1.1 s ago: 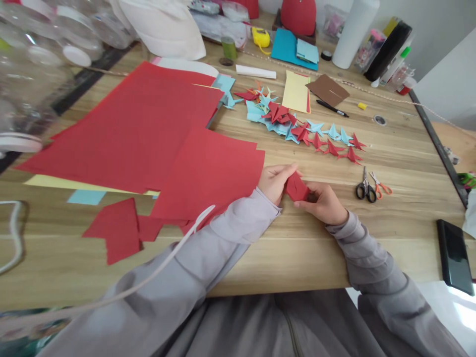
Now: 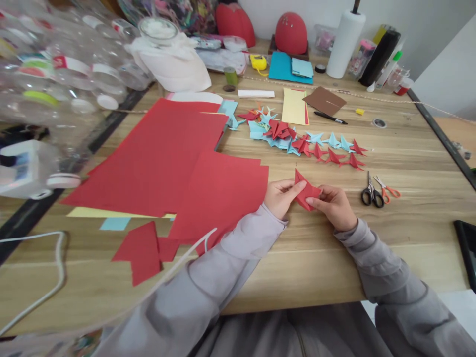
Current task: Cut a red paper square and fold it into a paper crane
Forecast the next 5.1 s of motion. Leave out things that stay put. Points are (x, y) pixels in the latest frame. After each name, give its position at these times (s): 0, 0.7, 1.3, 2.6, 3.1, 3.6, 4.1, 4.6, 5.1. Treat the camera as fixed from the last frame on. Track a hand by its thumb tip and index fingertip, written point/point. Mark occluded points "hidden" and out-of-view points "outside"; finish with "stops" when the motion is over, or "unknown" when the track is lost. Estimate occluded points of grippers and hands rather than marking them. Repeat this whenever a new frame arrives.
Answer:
left hand: (306, 183)/(307, 187) (305, 190)/(313, 186) (310, 192)/(301, 175) (310, 192)/(305, 196) (315, 201)/(310, 193) (317, 200)/(311, 194) (316, 199)/(310, 193) stops
right hand: (306, 201)/(313, 204) (309, 196)/(310, 194) (303, 203)/(305, 197) (312, 196)/(315, 199) (317, 188)/(320, 198) (310, 196)/(312, 202) (309, 196)/(311, 200) (309, 196)/(309, 198) (319, 186)/(315, 201)

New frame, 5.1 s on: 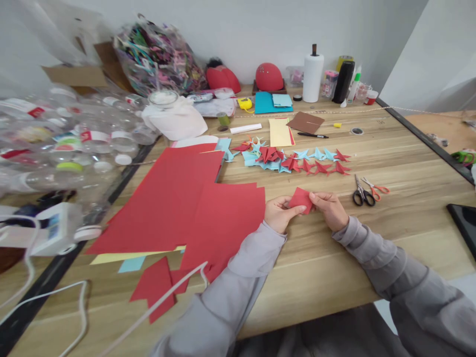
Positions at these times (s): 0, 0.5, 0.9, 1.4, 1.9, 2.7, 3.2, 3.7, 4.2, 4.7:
small folded red origami paper: (301, 199) (302, 199) (302, 202) (301, 206) (300, 205) (305, 197) (305, 199) (302, 198) (298, 208) (297, 210)
left hand: (308, 207)/(301, 202) (304, 203)/(300, 201) (302, 201)/(299, 202) (304, 201)/(302, 205) (302, 200)/(300, 201) (306, 204)/(302, 206) (299, 198)/(294, 194) (299, 197)/(292, 197) (304, 201)/(299, 201) (307, 205)/(300, 204)
right hand: (309, 195)/(309, 209) (308, 196)/(310, 208) (302, 205)/(302, 208) (304, 202)/(305, 209) (304, 200)/(305, 208) (302, 203)/(307, 204) (300, 207)/(299, 206) (300, 206)/(302, 207) (297, 215)/(303, 219) (296, 219)/(306, 222)

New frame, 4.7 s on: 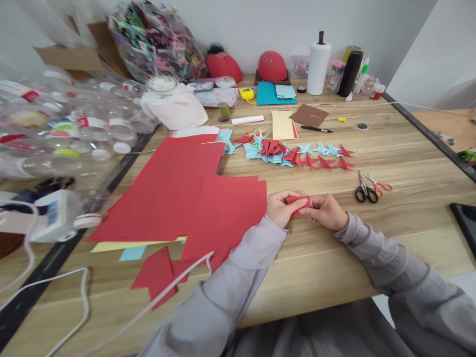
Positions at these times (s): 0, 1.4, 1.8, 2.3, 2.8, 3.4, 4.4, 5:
small folded red origami paper: (299, 204) (305, 186) (301, 191) (305, 198) (306, 201) stops
left hand: (309, 200)/(302, 199) (300, 190)/(289, 190) (300, 190)/(292, 189) (304, 194)/(301, 189) stops
right hand: (298, 213)/(308, 216) (309, 194)/(306, 191) (303, 204)/(301, 195) (307, 196)/(305, 191) (308, 195)/(308, 191) (308, 198)/(306, 197) (308, 196)/(308, 196) (310, 192)/(307, 195)

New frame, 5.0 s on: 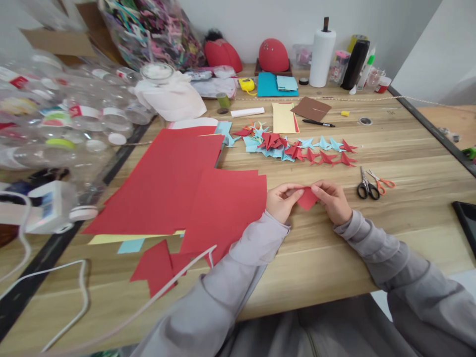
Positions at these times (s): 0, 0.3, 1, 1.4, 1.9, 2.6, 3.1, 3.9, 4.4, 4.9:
small folded red origami paper: (307, 198) (312, 190) (307, 196) (305, 197) (307, 198) (307, 201) (305, 206) (313, 192) (312, 195) (311, 195)
left hand: (305, 191)/(303, 188) (310, 200)/(307, 184) (310, 198)/(310, 188) (305, 191)/(303, 185) (305, 194)/(306, 191) (308, 194)/(309, 190) (309, 194)/(311, 193) (302, 187)/(306, 189) (310, 192)/(307, 189) (308, 195)/(305, 188)
right hand: (311, 188)/(309, 191) (315, 184)/(313, 184) (312, 186)/(311, 190) (306, 197)/(307, 191) (308, 193)/(309, 190) (306, 197)/(308, 195) (303, 200)/(307, 203) (308, 190)/(308, 189) stops

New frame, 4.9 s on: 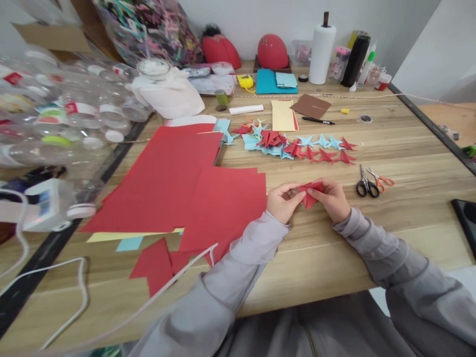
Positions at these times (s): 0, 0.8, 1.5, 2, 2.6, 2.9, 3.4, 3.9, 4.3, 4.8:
small folded red origami paper: (310, 193) (310, 199) (307, 204) (309, 204) (306, 205) (311, 201) (308, 203) (310, 199) stops
left hand: (307, 193)/(304, 186) (309, 194)/(311, 188) (311, 196)/(314, 194) (310, 195)/(316, 190) (303, 190)/(307, 196) (306, 194)/(308, 189) (304, 190)/(309, 190) (297, 187)/(305, 189) (303, 192)/(307, 189) (302, 190)/(305, 184)
right hand: (306, 190)/(308, 190) (305, 196)/(306, 193) (300, 202)/(303, 202) (301, 203)/(303, 201) (302, 207)/(303, 206) (304, 200)/(305, 198) (303, 205)/(307, 205) (304, 198)/(306, 197) (305, 194)/(310, 194) (305, 193)/(310, 192)

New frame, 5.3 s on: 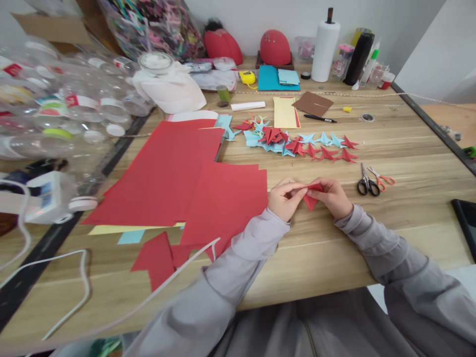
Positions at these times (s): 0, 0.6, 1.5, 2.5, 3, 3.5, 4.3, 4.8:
small folded red origami paper: (312, 196) (309, 204) (307, 186) (305, 189) (304, 192) (306, 196) (303, 198) (302, 202)
left hand: (308, 189)/(309, 187) (303, 190)/(307, 188) (304, 186)/(300, 183) (307, 187)/(305, 187) (307, 186)/(305, 185) (307, 188)/(305, 185) (310, 188)/(308, 193) (302, 181)/(300, 189)
right hand: (305, 194)/(308, 192) (303, 202)/(304, 200) (316, 181)/(311, 191) (307, 187)/(308, 192) (308, 188)/(307, 192) (306, 191)/(308, 193) (304, 197)/(310, 201) (303, 201)/(309, 204)

